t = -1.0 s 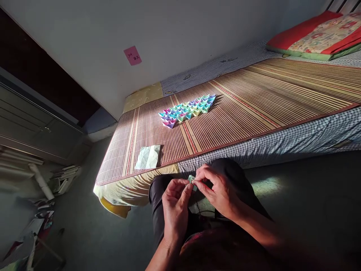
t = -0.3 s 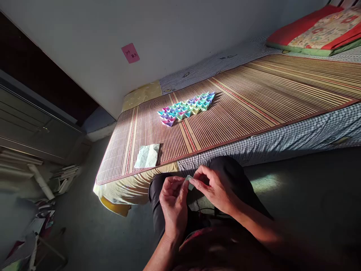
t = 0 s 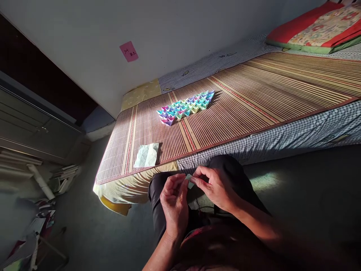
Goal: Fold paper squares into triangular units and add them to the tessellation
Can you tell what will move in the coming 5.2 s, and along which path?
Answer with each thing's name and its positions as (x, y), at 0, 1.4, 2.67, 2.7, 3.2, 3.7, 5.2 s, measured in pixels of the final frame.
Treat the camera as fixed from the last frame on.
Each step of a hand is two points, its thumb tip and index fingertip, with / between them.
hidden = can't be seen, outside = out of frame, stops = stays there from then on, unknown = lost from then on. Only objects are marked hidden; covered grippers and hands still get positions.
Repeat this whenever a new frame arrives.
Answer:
small green folded origami unit: (190, 180) (190, 180) (187, 175) (187, 173) (182, 166) (176, 138) (165, 125)
left hand: (188, 179)/(185, 177) (190, 183)/(191, 181) (188, 178)/(186, 181) (188, 178)/(185, 181) (183, 171)/(180, 166) (179, 137)/(179, 143) (166, 125)/(163, 129)
right hand: (190, 178)/(196, 185) (197, 181)/(189, 184) (195, 174)/(196, 179) (194, 174)/(196, 179) (187, 167)/(187, 166) (179, 135)/(183, 143) (166, 122)/(169, 127)

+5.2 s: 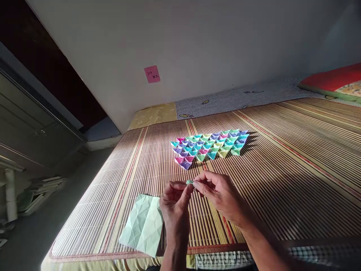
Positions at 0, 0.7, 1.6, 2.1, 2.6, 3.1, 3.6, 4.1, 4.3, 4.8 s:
small green folded origami unit: (190, 183) (191, 184) (192, 184) (192, 186) (194, 187) (195, 190) (194, 190) stops
left hand: (192, 185)/(185, 190) (192, 182)/(192, 190) (184, 181)/(189, 182) (195, 187)/(192, 186) (196, 186)/(196, 185) (196, 184)/(197, 188) (194, 184)/(194, 186) (194, 184)/(192, 184) (197, 186)/(195, 184) (195, 184)/(196, 184)
right hand: (193, 182)/(195, 189) (196, 181)/(204, 196) (198, 183)/(199, 193) (198, 187)/(192, 186) (199, 184)/(195, 190) (199, 184)/(197, 192) (199, 185)/(197, 190) (207, 183)/(200, 188) (204, 185)/(193, 186) (198, 184)/(195, 191)

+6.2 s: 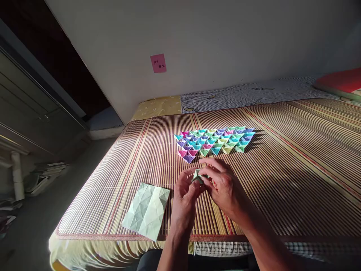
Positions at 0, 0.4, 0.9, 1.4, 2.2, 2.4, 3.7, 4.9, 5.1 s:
small green folded origami unit: (197, 178) (196, 178) (197, 178) (197, 181) (197, 186) stops
left hand: (201, 178)/(200, 170) (197, 178)/(195, 171) (195, 176)/(193, 172) (196, 177)/(197, 174) (196, 173)/(200, 175) (192, 169)/(204, 173) (193, 177)/(198, 172) stops
right hand: (205, 175)/(198, 179) (202, 177)/(198, 181) (206, 177)/(200, 178) (202, 174)/(196, 179) (202, 179)/(193, 182) (205, 180)/(198, 182) (202, 176)/(201, 185) (204, 181)/(202, 190) (200, 189)/(199, 187)

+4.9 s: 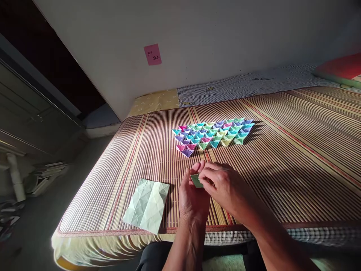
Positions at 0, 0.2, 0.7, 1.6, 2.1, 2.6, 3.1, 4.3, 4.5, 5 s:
small green folded origami unit: (197, 181) (198, 182) (197, 183) (211, 157) (198, 153) stops
right hand: (203, 175)/(201, 183) (199, 182)/(198, 181) (200, 174)/(201, 183) (215, 154)/(214, 162) (199, 150)/(199, 154) (197, 150)/(199, 149) (200, 149)/(199, 152) (187, 147)/(188, 149) (201, 142)/(199, 145) (196, 149)/(197, 147)

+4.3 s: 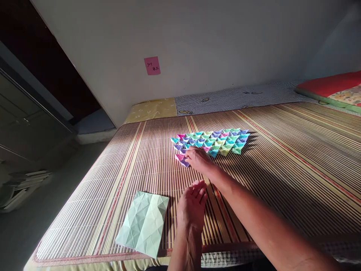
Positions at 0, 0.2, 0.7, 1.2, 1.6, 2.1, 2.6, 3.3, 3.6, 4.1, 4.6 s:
right hand: (187, 157)/(187, 158) (200, 151)/(199, 154) (195, 158)/(197, 156) (196, 157)/(193, 157) (187, 157)/(187, 163) (188, 158)/(188, 160) (197, 156)/(195, 158) (188, 158)/(186, 162) (188, 156)/(187, 160) (200, 157)/(199, 159) (198, 156)/(197, 159)

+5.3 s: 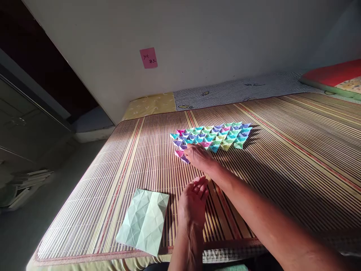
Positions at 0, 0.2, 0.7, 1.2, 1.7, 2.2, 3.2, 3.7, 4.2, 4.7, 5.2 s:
creased light green paper square: (144, 220) (144, 220) (144, 220) (144, 220) (143, 206) (143, 203) outside outside outside outside hidden
left hand: (193, 181)/(198, 180) (193, 182)/(198, 179) (190, 183)/(193, 184) (165, 241)/(155, 220) (144, 214)/(142, 206) (141, 212)/(140, 203) outside outside outside outside unknown
right hand: (187, 153)/(187, 159) (188, 152)/(186, 158) (209, 173)/(206, 173) outside outside outside outside outside outside outside unknown

